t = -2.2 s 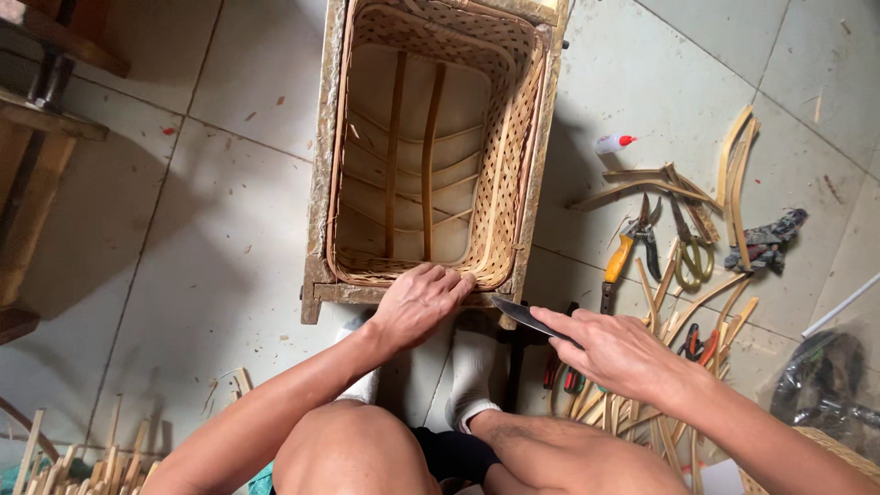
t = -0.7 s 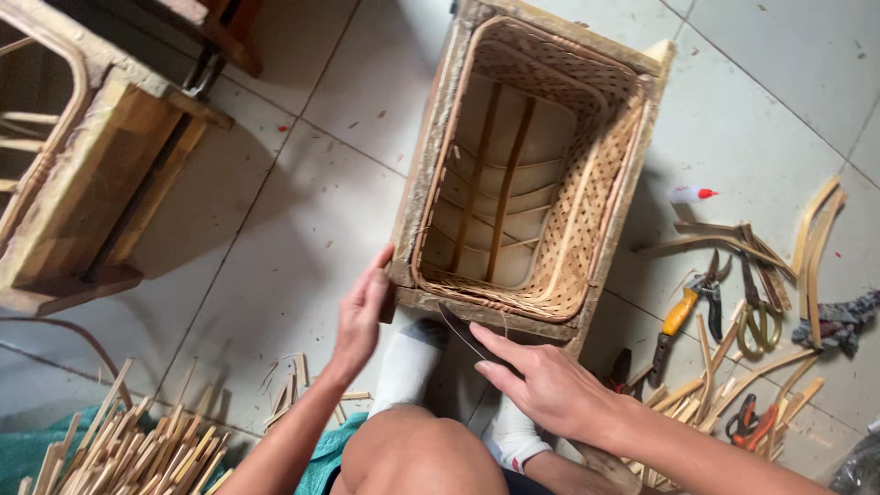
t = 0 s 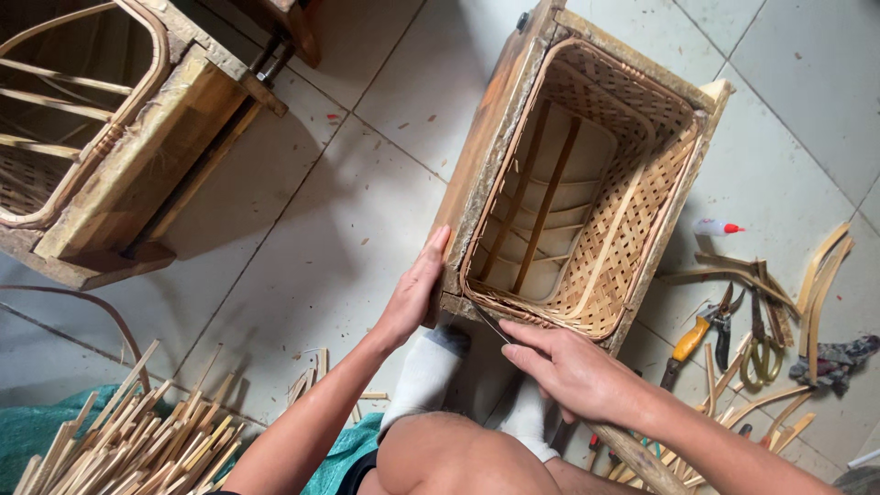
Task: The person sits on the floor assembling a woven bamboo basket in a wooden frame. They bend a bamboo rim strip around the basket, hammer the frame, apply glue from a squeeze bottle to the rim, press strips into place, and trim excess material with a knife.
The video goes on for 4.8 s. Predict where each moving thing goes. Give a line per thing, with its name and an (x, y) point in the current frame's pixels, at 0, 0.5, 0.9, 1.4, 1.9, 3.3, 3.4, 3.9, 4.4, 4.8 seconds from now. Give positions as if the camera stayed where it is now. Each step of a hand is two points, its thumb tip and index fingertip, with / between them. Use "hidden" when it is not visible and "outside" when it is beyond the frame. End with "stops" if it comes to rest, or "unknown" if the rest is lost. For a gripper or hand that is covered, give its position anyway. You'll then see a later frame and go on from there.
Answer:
wooden-handled knife: (577, 406) (572, 393) (517, 377) (613, 283) (640, 98) (735, 85) (724, 72) outside (697, 11) (780, 174)
wooden frame holding a woven basket: (575, 186) (582, 179) (581, 190) (585, 188) (570, 197) (553, 202) (547, 205) stops
left hand: (435, 253)/(447, 228) (457, 268)/(453, 228) (477, 276)/(454, 220) (484, 271)/(480, 217) (492, 261)/(494, 215) (484, 167)/(469, 108) (482, 176)/(465, 115) (469, 182)/(466, 111) (461, 188)/(475, 116) (512, 177)/(479, 106)
right hand: (504, 349)/(497, 320) (501, 342)/(491, 313) (491, 363)/(500, 318) (593, 290)/(564, 246) (568, 151)/(554, 127) (680, 70)/(667, 56) (661, 58)/(652, 49) (623, 27)/(613, 29) (633, 36)/(631, 36) (752, 139)/(745, 118)

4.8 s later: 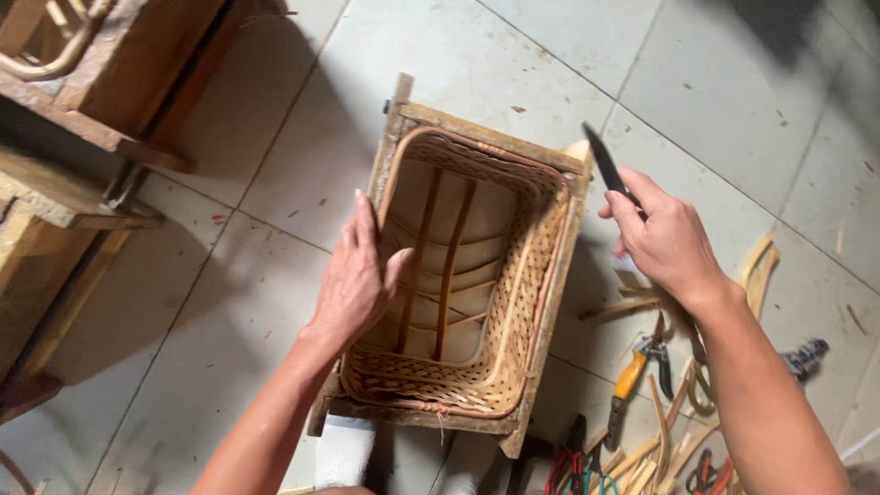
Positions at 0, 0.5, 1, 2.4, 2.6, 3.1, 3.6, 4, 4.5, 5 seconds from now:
wooden-handled knife: (643, 227) (708, 211) (702, 161) (650, 330) (644, 307) (676, 270) (661, 279) (628, 309) (648, 434) (602, 439)
wooden frame holding a woven basket: (454, 272) (446, 276) (445, 278) (450, 260) (450, 261) (451, 259) (455, 258) (454, 255) stops
left hand: (404, 251)/(354, 192) (469, 145)/(495, 85) (500, 179)/(482, 132) (549, 300)/(532, 266) (548, 299)/(531, 265) (549, 302)/(535, 266) (546, 298)/(536, 265) (552, 304)/(536, 264) (545, 288)/(535, 257) (405, 274)/(337, 218)
right hand: (611, 197)/(606, 174) (606, 190)/(611, 196) (596, 180)/(596, 183) (598, 254)/(598, 272) (591, 237)/(594, 256) (599, 220)/(609, 244) (607, 224)/(593, 233) (590, 234)/(584, 249) (625, 350)/(616, 347) (597, 381)/(595, 387)

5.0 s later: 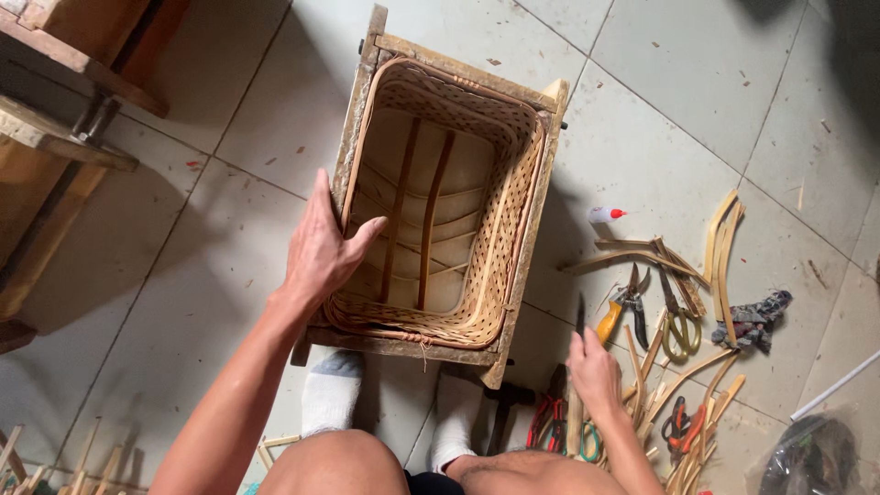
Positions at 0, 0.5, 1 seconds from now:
wooden-handled knife: (577, 378) (565, 336) (565, 336)
left hand: (383, 221)/(313, 164) (367, 197)/(313, 158) (365, 207)/(334, 174)
right hand: (574, 335)/(573, 342) (515, 238)/(563, 214) (514, 217)/(524, 213)

